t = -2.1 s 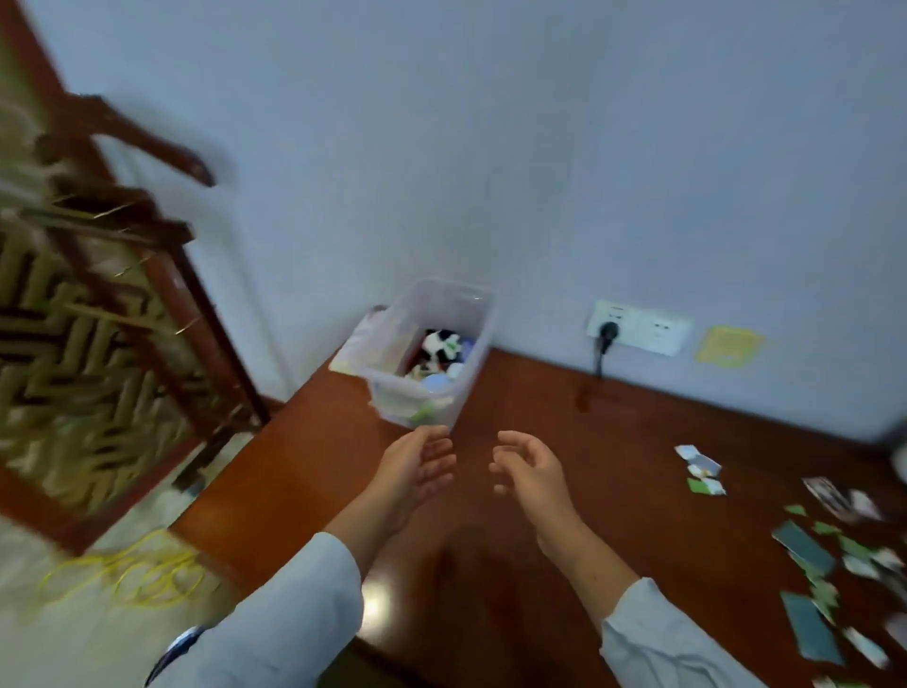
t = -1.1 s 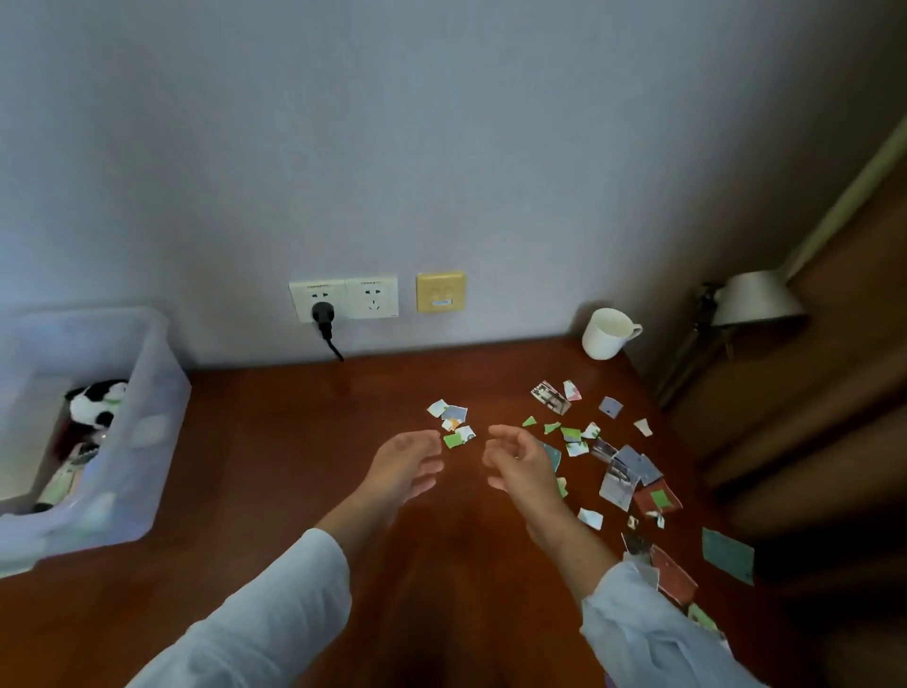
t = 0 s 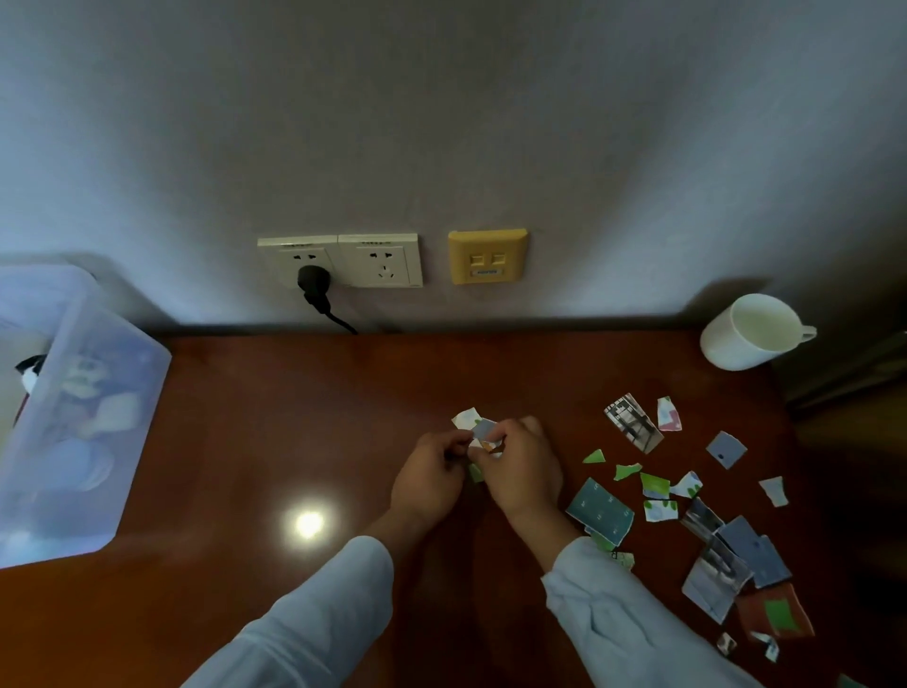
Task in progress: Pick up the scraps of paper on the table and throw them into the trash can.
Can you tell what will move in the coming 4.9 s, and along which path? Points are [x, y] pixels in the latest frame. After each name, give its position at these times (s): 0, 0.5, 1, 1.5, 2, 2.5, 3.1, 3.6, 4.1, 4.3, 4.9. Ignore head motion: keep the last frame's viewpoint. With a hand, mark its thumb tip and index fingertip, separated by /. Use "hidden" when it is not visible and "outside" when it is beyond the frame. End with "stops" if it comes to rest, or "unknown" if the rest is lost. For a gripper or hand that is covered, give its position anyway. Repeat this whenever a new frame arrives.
teal dotted paper scrap: [601, 511] [601, 511] [601, 511] [601, 511] [601, 511] [601, 511] [601, 511] [601, 511] [601, 511] [605, 514] [584, 473]
small grey-blue paper scrap: [485, 427] [485, 427] [485, 427] [485, 427] [485, 427] [487, 438] [532, 440] hidden hidden hidden hidden
orange and white paper scrap: [485, 461] [485, 461] [485, 461] [503, 469] [512, 448] hidden hidden hidden hidden hidden hidden
left hand: [459, 459]/[474, 434] [456, 463]/[473, 445] [486, 484]/[481, 477] [461, 452]/[471, 455] [467, 424]/[459, 393] [451, 426]/[447, 430] [458, 436]/[471, 440] [593, 502]/[605, 493] [595, 521]/[602, 473] [594, 526]/[602, 462] [598, 491]/[594, 487]
right hand: [470, 445]/[485, 439] [482, 453]/[484, 454] [535, 453]/[529, 460] [493, 474]/[513, 463] [498, 460]/[498, 453] [500, 430]/[504, 443] [519, 461]/[525, 461] [635, 498]/[644, 506] [651, 522]/[652, 501] [655, 502]/[662, 476] [644, 488]/[654, 476]

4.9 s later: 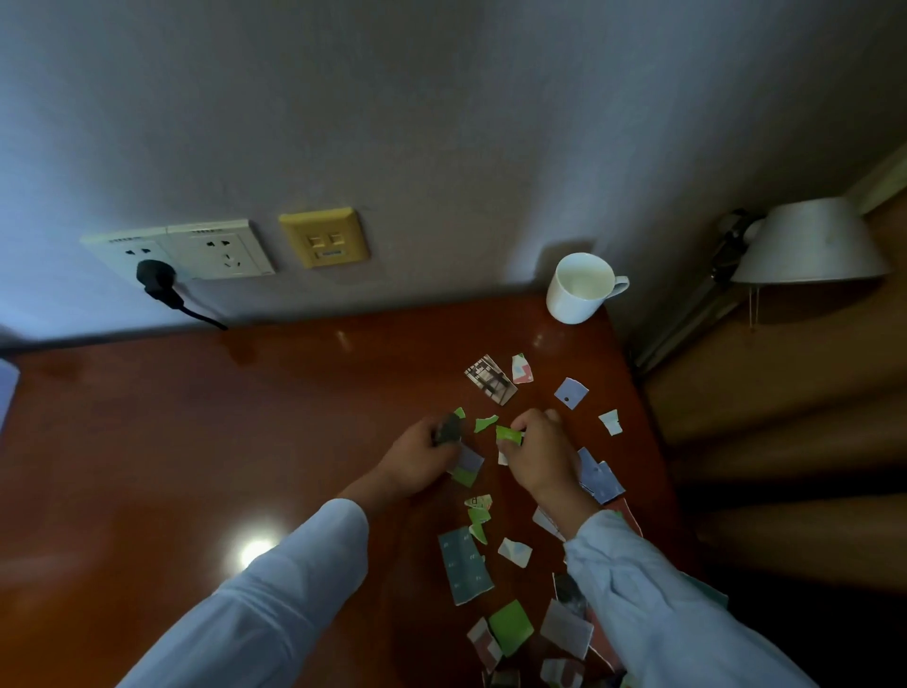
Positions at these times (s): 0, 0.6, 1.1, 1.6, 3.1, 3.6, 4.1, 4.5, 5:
teal dotted paper scrap: [446, 430] [435, 406] [449, 406] [409, 398] [424, 409] [470, 446] [453, 448] [431, 448] [436, 447]
left hand: [456, 443]/[454, 440] [455, 413]/[450, 406] [457, 416]/[446, 418] [446, 402]/[444, 397] [452, 421]/[456, 417] [472, 472]/[471, 430] [475, 465]/[464, 462] [457, 474]/[463, 464] [460, 484]/[472, 459]
right hand: [501, 436]/[511, 424] [499, 436]/[494, 427] [483, 420]/[498, 416] [484, 420]/[491, 411] [486, 418]/[485, 424] [512, 435]/[506, 435] [502, 465]/[502, 448] stops

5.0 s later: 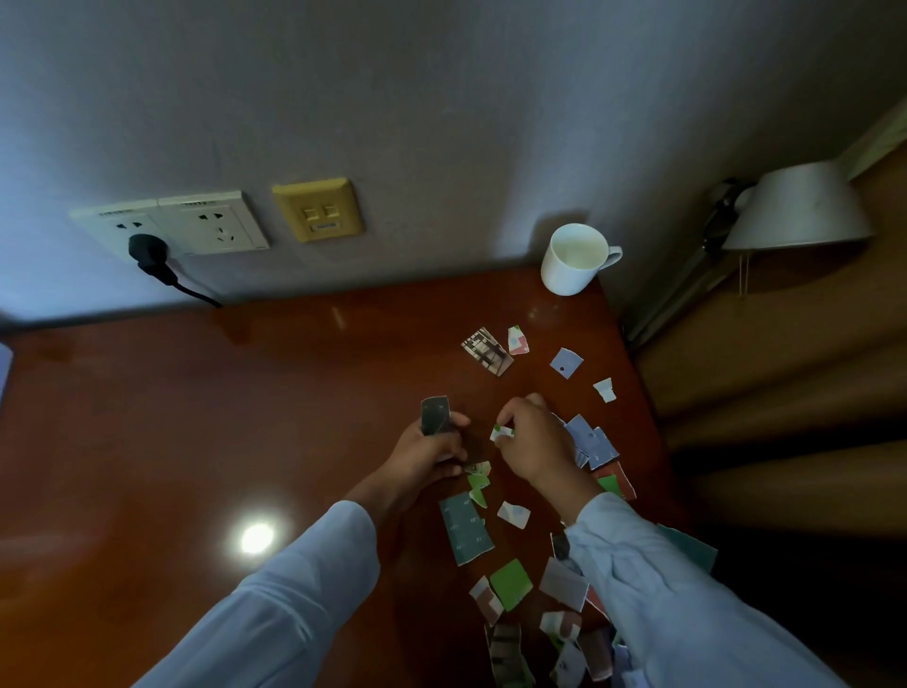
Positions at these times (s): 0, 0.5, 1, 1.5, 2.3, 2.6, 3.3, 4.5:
teal dotted paper scrap: [435, 416] [474, 456] [454, 456] [401, 456] [409, 462] [402, 463] [265, 555] outside
left hand: [460, 450]/[471, 426] [479, 491]/[476, 443] [478, 462]/[464, 480] [431, 470]/[435, 476] [437, 477]/[444, 475] [430, 479]/[436, 475] [299, 584]/[322, 566] outside
right hand: [499, 435]/[497, 420] [515, 436]/[501, 420] [493, 460]/[502, 479] [508, 490]/[493, 464] [470, 490]/[484, 477] [477, 482]/[476, 481] [321, 513]/[326, 553] outside

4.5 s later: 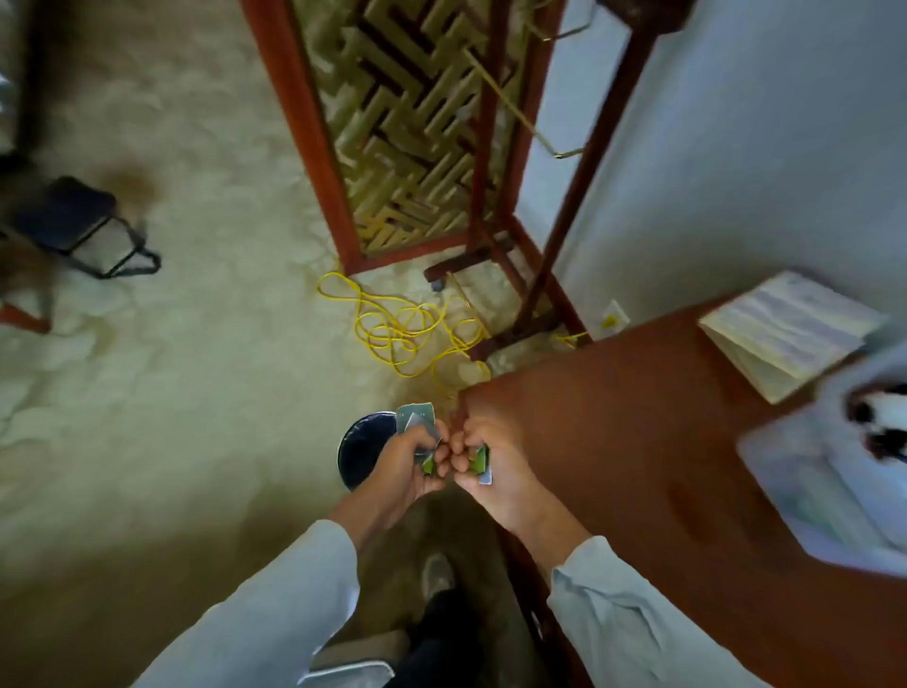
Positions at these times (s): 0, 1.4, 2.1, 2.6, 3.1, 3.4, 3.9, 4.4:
teal dotted paper scrap: [417, 423] [375, 447] hidden hidden hidden hidden hidden hidden
left hand: [435, 452]/[444, 446] [371, 464]/[374, 452] [429, 523]/[437, 506] outside outside outside outside outside
right hand: [465, 448]/[467, 449] [408, 442]/[405, 443] [458, 546]/[454, 526] outside outside outside unknown

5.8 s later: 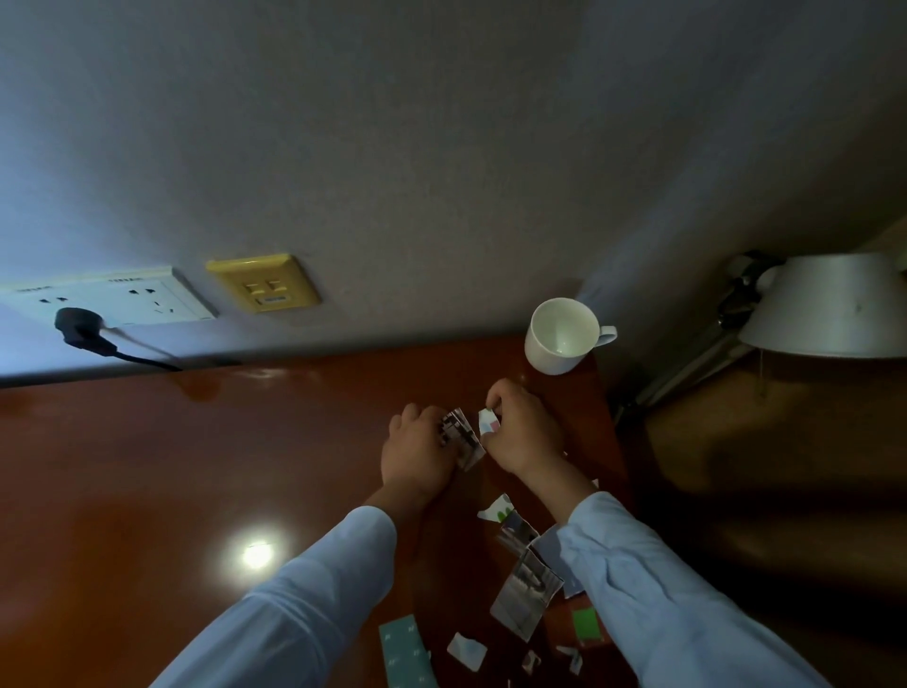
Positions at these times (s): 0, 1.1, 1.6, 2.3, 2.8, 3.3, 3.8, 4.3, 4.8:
black-and-white photo scrap: [462, 438] [495, 491] hidden hidden hidden hidden hidden hidden hidden
blue square scrap with dot: hidden [545, 459] [570, 500] hidden hidden hidden hidden hidden hidden
large blue paper scrap: [557, 559] [557, 559] [557, 559] [557, 559] [557, 559] [557, 559] [557, 550] [574, 568] [574, 567]
left hand: [455, 432]/[445, 410] [503, 517]/[511, 480] [500, 495]/[492, 500] [516, 526]/[520, 490] [510, 527]/[519, 499] [510, 538]/[501, 525] [526, 551]/[512, 560] [537, 600]/[518, 548] [531, 593]/[517, 555]
right hand: [488, 430]/[487, 406] [540, 467]/[551, 444] [559, 479]/[555, 478] [589, 500]/[603, 465] [579, 501]/[587, 500] [582, 521]/[584, 526] [542, 558]/[568, 538] [569, 546]/[572, 551] [572, 574]/[596, 561]

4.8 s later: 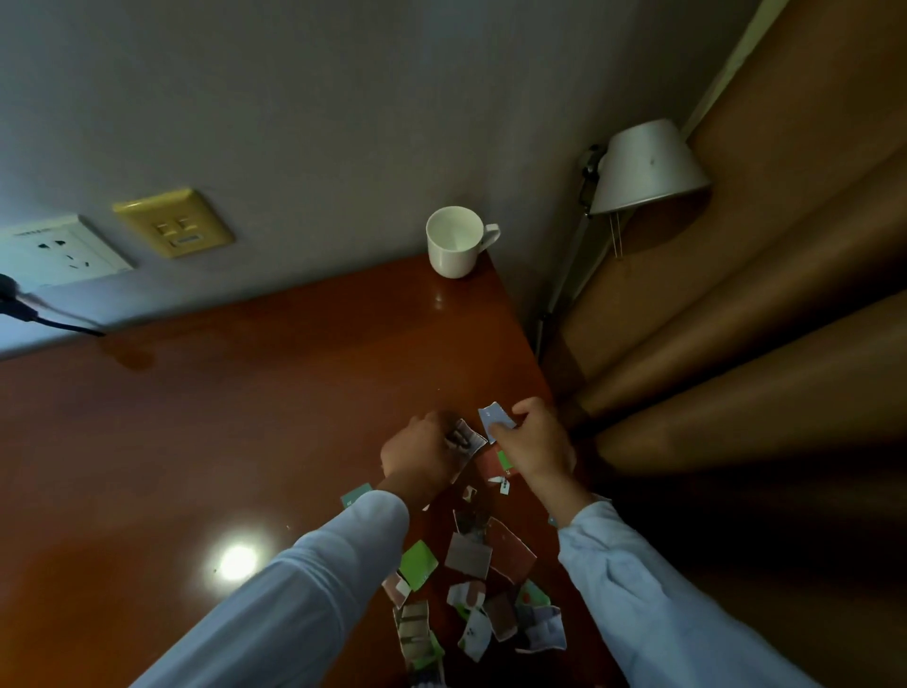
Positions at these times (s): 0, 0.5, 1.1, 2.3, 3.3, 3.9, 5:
large blue paper scrap: [496, 420] [489, 419] [503, 481] [493, 504] [514, 478] hidden hidden
grey printed paper scrap: [465, 440] [430, 409] [407, 443] [396, 463] [459, 445] [487, 443] [499, 434]
red and green paper scrap: [497, 462] [497, 462] [497, 462] [497, 462] [497, 462] [515, 446] [510, 439]
left hand: [463, 444]/[449, 421] [439, 432]/[447, 437] [423, 475]/[432, 457] [421, 479]/[425, 494] [470, 467]/[474, 461] [504, 454]/[501, 434] [512, 457]/[515, 444]
right hand: [493, 422]/[512, 411] [484, 427]/[498, 414] [476, 449]/[478, 460] [483, 498]/[482, 492] [495, 480]/[502, 476] [527, 461]/[530, 464] [553, 456]/[537, 447]

